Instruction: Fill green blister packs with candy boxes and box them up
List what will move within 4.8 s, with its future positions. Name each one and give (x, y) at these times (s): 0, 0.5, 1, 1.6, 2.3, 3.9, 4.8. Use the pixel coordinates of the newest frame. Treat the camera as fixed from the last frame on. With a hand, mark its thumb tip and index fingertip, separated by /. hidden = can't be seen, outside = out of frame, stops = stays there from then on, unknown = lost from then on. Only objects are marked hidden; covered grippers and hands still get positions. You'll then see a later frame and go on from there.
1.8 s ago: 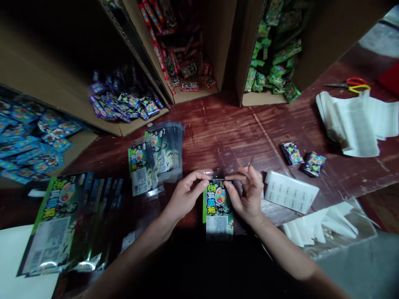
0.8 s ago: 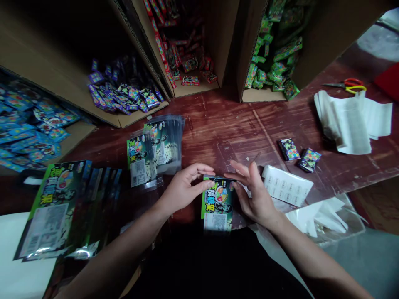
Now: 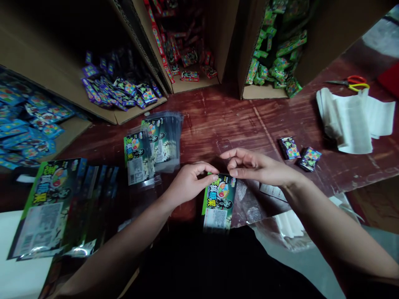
green filled blister pack: (219, 203) (219, 201) (212, 209) (33, 202) (98, 243) hidden hidden
stack of filled blister packs: (61, 209) (61, 209) (61, 209) (61, 209) (142, 243) (163, 226) (167, 239)
pair of filled blister packs: hidden hidden hidden hidden (79, 227) (79, 227) (82, 246)
left hand: (217, 178)/(219, 175) (218, 175)/(220, 173) (209, 185)/(208, 176) outside (72, 293)/(110, 257) (159, 262)/(133, 227) (162, 274)/(133, 240)
right hand: (231, 173)/(223, 160) (223, 176)/(227, 174) (216, 183)/(213, 179) (41, 160)/(38, 153) (106, 212)/(113, 185) unknown

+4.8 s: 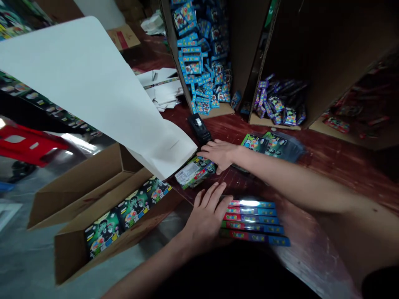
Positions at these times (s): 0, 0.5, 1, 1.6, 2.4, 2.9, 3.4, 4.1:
stack of filled blister packs: (248, 222) (247, 219) (246, 210) (225, 213) (154, 149) (167, 155) (160, 152) (160, 160)
pair of filled blister packs: (196, 170) (225, 185) (234, 181) (212, 193) (137, 138) (153, 144) (149, 141) (149, 150)
white display box with lid: (122, 116) (122, 116) (122, 116) (128, 123) (156, 131) (152, 127) (144, 125) (141, 133)
green filled blister pack: hidden hidden hidden hidden hidden (196, 181) (196, 181) (158, 183)
left hand: (235, 240)/(230, 198) (232, 233)/(232, 197) (235, 227)/(233, 184) (174, 169)/(150, 152) (149, 174)/(143, 159) (153, 177)/(141, 160) (160, 176)/(139, 160) (148, 228)/(146, 228)
right hand: (217, 175)/(197, 156) (241, 199)/(241, 189) (305, 217)/(280, 185) (241, 220)/(217, 190) (168, 157)/(138, 134) (168, 147)/(165, 138) (172, 156)/(169, 139) (169, 177)/(162, 170)

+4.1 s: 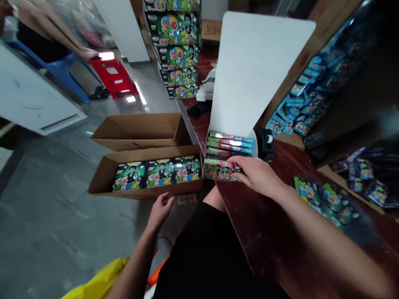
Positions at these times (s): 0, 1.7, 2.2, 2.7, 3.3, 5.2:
stack of filled blister packs: (229, 151) hidden hidden (223, 140) (232, 144) (228, 138)
white display box with lid: (236, 120) (236, 120) (236, 120) (232, 113) (252, 100) (252, 100)
green filled blister pack: (221, 170) hidden hidden (221, 151) hidden hidden
green filled blister pack: (186, 199) hidden hidden (262, 123) (226, 127) hidden
empty green blister pack: (320, 202) (320, 202) (320, 202) (320, 202) (320, 202) (363, 233)

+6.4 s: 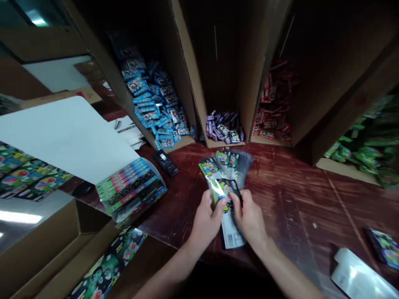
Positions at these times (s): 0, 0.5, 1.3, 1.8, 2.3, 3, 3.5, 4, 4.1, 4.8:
empty green blister pack: (227, 212) (202, 173) stops
blue candy box: hidden hidden hidden hidden hidden hidden hidden (268, 164) (271, 171) (283, 179)
blue candy box: hidden hidden hidden hidden hidden (259, 160) (259, 160) (260, 170) (265, 178) (280, 189)
purple candy box: hidden hidden hidden hidden hidden (302, 170) (304, 162) (304, 162) (304, 162) (302, 175)
left hand: (226, 201)/(222, 192) (200, 156)/(196, 145) (175, 132)/(176, 130) (173, 135)/(175, 135) (174, 125)/(174, 126) (257, 165)/(262, 159) (244, 167)/(257, 154) (264, 167)/(261, 172) (268, 173)/(267, 182) (286, 197)/(295, 187)
right hand: (233, 196)/(234, 197) (244, 168)/(249, 159) (212, 144)/(213, 121) (209, 139)/(206, 123) (226, 139)/(215, 129) (292, 184)/(294, 157) (265, 177)/(271, 151) (274, 178)/(276, 148) (276, 181)/(273, 156) (298, 186)/(297, 161)

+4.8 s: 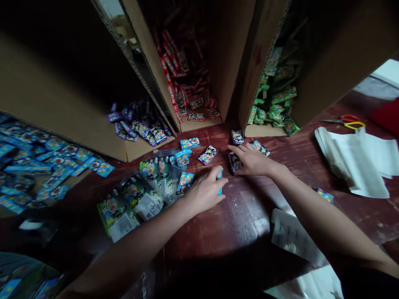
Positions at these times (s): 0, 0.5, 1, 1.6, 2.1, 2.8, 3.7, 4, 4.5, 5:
blue candy box: (219, 176) (224, 169) (219, 170) (222, 168) stops
blue candy box: (219, 190) (209, 190) (209, 190) (209, 190) (209, 190) (209, 190) (212, 199) (214, 201) (217, 194) (217, 194)
blue candy box: (185, 183) (185, 183) (185, 183) (185, 183) (185, 183) (185, 183) (185, 183) (185, 183) (187, 191) (188, 199)
purple candy box: (235, 162) (242, 163) (230, 168) (234, 170) stops
purple candy box: (208, 154) (208, 154) (208, 151) (209, 150) (214, 147) (239, 210) (232, 224) stops
purple candy box: (245, 152) (245, 152) (245, 152) (242, 150) (250, 153) (244, 188) (243, 192) (237, 196) (231, 194) (232, 196)
left hand: (227, 195)/(232, 180) (227, 179)/(227, 163) (223, 181)/(221, 156) (211, 153)/(209, 140) (220, 155)/(216, 142) (244, 234)/(236, 216) (215, 209)/(215, 181) (217, 210)/(220, 189) (194, 200)/(203, 171) (188, 204)/(190, 187)
right hand: (236, 172)/(228, 146) (241, 174)/(238, 148) (237, 183)/(229, 161) (246, 162)/(235, 140) (248, 164)/(247, 145) (241, 188)/(236, 178) (244, 195)/(240, 181) (239, 196)/(234, 184) (227, 220)/(229, 188) (212, 242)/(211, 206)

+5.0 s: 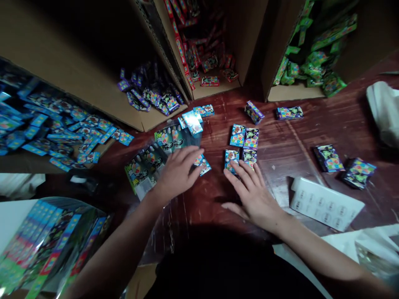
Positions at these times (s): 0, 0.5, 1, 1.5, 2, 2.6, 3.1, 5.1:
blue candy box: (202, 164) (217, 189) (229, 188) (225, 167) stops
blue candy box: (194, 125) (194, 125) (194, 125) (194, 125) (203, 154) (203, 163) (218, 203) (227, 186)
blue candy box: (187, 119) (187, 119) (187, 119) (187, 119) (187, 119) (187, 119) (187, 119) (198, 113)
purple candy box: (254, 112) (254, 112) (254, 112) (254, 112) (259, 136) (270, 179) (259, 210) (244, 184)
purple candy box: (289, 113) (289, 113) (289, 113) (289, 113) (289, 113) (289, 113) (289, 113) (274, 112)
left hand: (203, 168)/(204, 152) (219, 182)/(220, 173) (239, 210)/(237, 162) (237, 184)/(223, 143) (198, 139)/(195, 117) (200, 171)/(199, 155) (219, 216)/(217, 185) (202, 112)/(197, 95)
right hand: (227, 201)/(226, 169) (238, 210)/(247, 170) (244, 155)/(252, 130) (213, 132)/(211, 123) (261, 137)/(266, 122) (265, 194)/(265, 164) (257, 227)/(255, 192) (284, 104)/(276, 108)

